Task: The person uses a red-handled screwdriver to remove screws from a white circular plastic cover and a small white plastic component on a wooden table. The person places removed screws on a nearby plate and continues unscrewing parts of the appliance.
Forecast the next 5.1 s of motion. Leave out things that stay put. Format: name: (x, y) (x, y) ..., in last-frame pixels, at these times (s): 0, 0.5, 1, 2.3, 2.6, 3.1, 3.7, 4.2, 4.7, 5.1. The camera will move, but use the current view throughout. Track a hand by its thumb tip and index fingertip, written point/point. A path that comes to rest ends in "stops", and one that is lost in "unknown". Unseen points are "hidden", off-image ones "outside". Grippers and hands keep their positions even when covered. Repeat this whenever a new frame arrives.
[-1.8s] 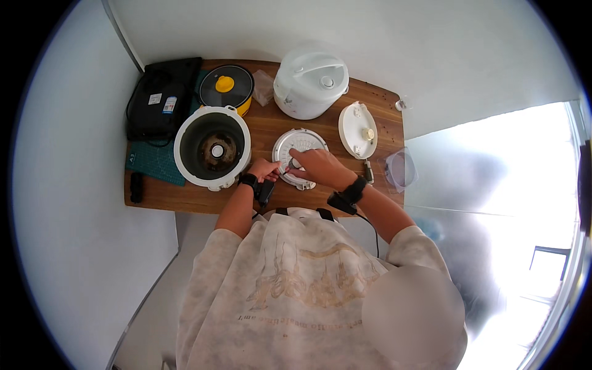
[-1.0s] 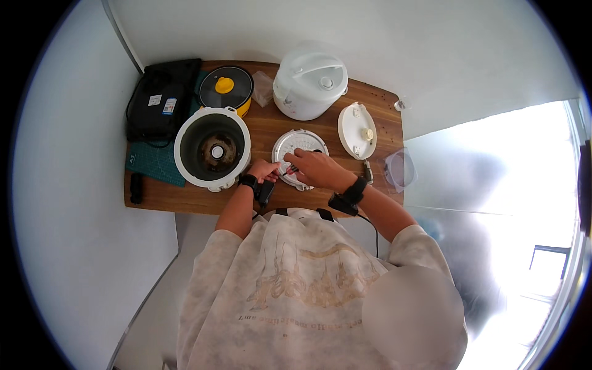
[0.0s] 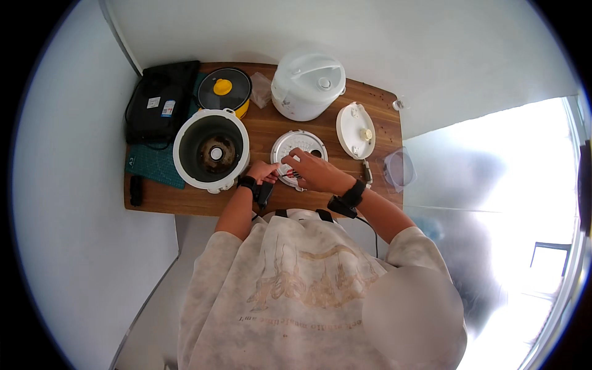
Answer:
red-handled screwdriver: (292, 173) (291, 171) (291, 174) (317, 176) (317, 174) (318, 175) (322, 177) (324, 176) (327, 160) (324, 158)
left hand: (280, 164)/(276, 174) (280, 165)/(276, 174) (280, 164)/(276, 175) (281, 173)/(279, 171) (280, 177)/(280, 177) (278, 179)/(276, 176) (278, 178)/(278, 176) (283, 171)/(280, 169) (285, 154)/(289, 153) (282, 153)/(287, 152)
right hand: (295, 179)/(287, 162) (298, 179)/(289, 163) (296, 180)/(290, 163) (319, 176)/(327, 171) (322, 176)/(326, 169) (322, 177)/(327, 170) (323, 178)/(329, 173) (327, 177)/(332, 172) (337, 161)/(339, 157) (335, 163)/(335, 157)

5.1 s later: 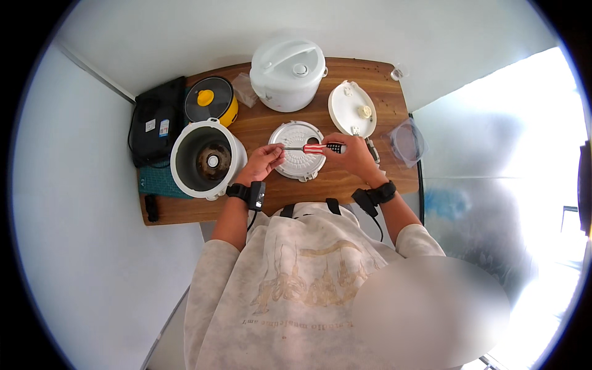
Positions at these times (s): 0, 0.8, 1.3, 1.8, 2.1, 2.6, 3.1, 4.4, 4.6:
red-handled screwdriver: (314, 148) (303, 146) (293, 138) (282, 138) (278, 139) (273, 141) (269, 141) stops
left hand: (278, 149)/(283, 146) (281, 155)/(286, 153) (273, 152)/(272, 147) (278, 156)/(275, 157) stops
right hand: (326, 151)/(326, 144) (316, 149)/(313, 136) (303, 143)/(302, 129) (289, 141)/(286, 127) (285, 142)/(282, 128) (285, 144)/(276, 132) (269, 141)/(268, 125) (267, 141)/(265, 124) (273, 140)/(271, 123)

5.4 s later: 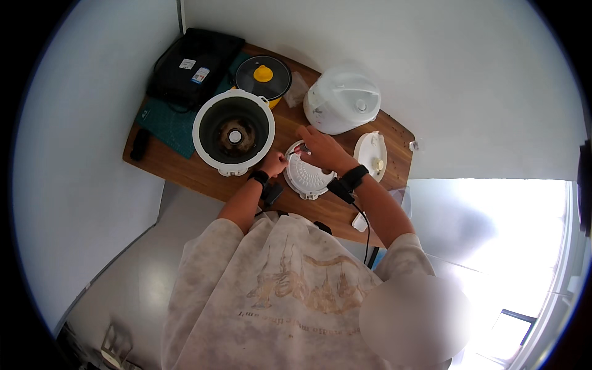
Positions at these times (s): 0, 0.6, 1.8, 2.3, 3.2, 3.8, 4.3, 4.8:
red-handled screwdriver: (300, 150) (301, 147) (301, 147) (307, 152) (353, 192) (355, 197) (364, 180) (368, 180)
left hand: (289, 162)/(284, 164) (288, 162)/(285, 164) (288, 163)/(284, 165) (287, 164)/(284, 165) (299, 156)/(301, 154) (304, 163)/(304, 162) (311, 161)/(314, 163) (308, 165)/(311, 161)
right hand: (299, 151)/(302, 131) (307, 149)/(307, 134) (306, 149)/(310, 133) (314, 146)/(322, 142) (360, 192)/(368, 190) (364, 199)/(370, 199) (380, 183)/(380, 182) (384, 181)/(384, 178)

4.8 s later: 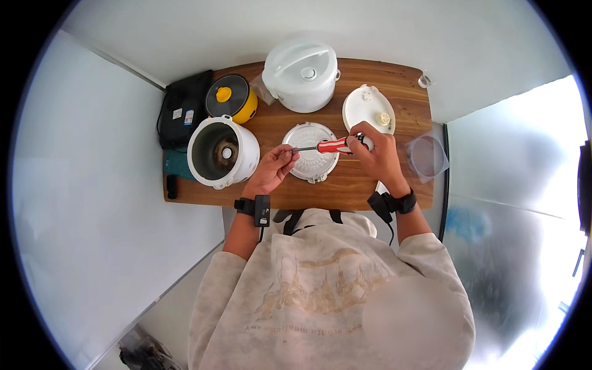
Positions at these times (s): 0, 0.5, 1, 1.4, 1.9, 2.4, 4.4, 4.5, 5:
red-handled screwdriver: (331, 146) (324, 148) (320, 144) (307, 145) (297, 160) (293, 163) (283, 167) stops
left hand: (286, 152)/(290, 148) (282, 154)/(285, 149) (283, 150)/(287, 145) (279, 156)/(284, 157) (291, 162)/(290, 167) stops
right hand: (350, 140)/(353, 137) (343, 151)/(341, 137) (338, 151)/(337, 132) (318, 149)/(314, 133) (304, 161)/(301, 149) (300, 166)/(296, 153) (287, 168)/(279, 154) stops

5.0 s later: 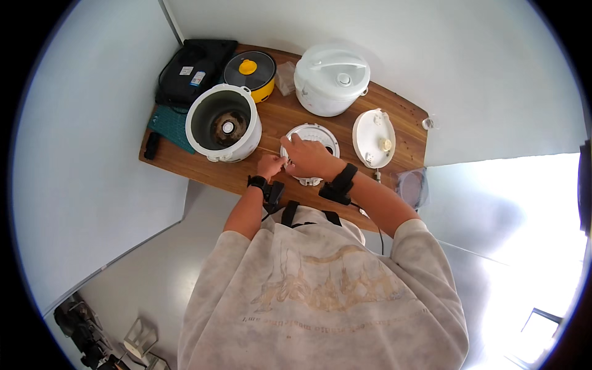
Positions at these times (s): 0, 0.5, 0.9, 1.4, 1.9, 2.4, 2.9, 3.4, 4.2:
red-handled screwdriver: (288, 162) (289, 163) (290, 159) (293, 161) (295, 161) (300, 161) (356, 177) (360, 192) (350, 196)
left hand: (285, 158)/(282, 165) (286, 158)/(283, 164) (285, 158)/(282, 165) (284, 158)/(282, 165) (283, 158)/(281, 164) (282, 157)/(280, 164) (285, 160)/(281, 163) (284, 161)/(280, 165) (273, 152)/(269, 154)
right hand: (289, 162)/(285, 145) (290, 165)/(285, 151) (296, 159)/(289, 144) (292, 160)/(287, 144) (299, 162)/(294, 146) (305, 162)/(308, 152) (364, 178)/(368, 174) (369, 196)/(371, 195) (355, 205)/(359, 201)

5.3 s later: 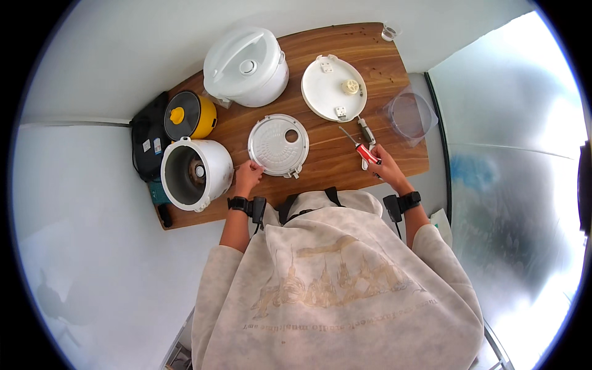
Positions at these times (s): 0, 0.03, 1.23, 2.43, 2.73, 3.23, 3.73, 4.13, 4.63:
red-handled screwdriver: (364, 151) (364, 151) (365, 155) (391, 148) (396, 152) (390, 143) (374, 160) (369, 152) (367, 153)
white round plastic cover with cream valve: (334, 89) (334, 89) (334, 89) (334, 89) (332, 90) (322, 134) (322, 147) stops
left hand: (262, 167)/(257, 169) (262, 167)/(258, 170) (265, 168)/(261, 168) (308, 114)/(302, 119) (313, 109)/(314, 112) (298, 152)/(301, 151) (298, 164)/(296, 168) (282, 166)/(284, 170) (279, 152)/(282, 154)
right hand: (369, 166)/(372, 159) (368, 166)/(372, 158) (369, 169)/(376, 162) (395, 163)/(393, 158) (400, 167)/(398, 163) (386, 156)/(387, 156) (379, 170)/(378, 156) (370, 162)/(371, 149) (374, 166)/(372, 150)

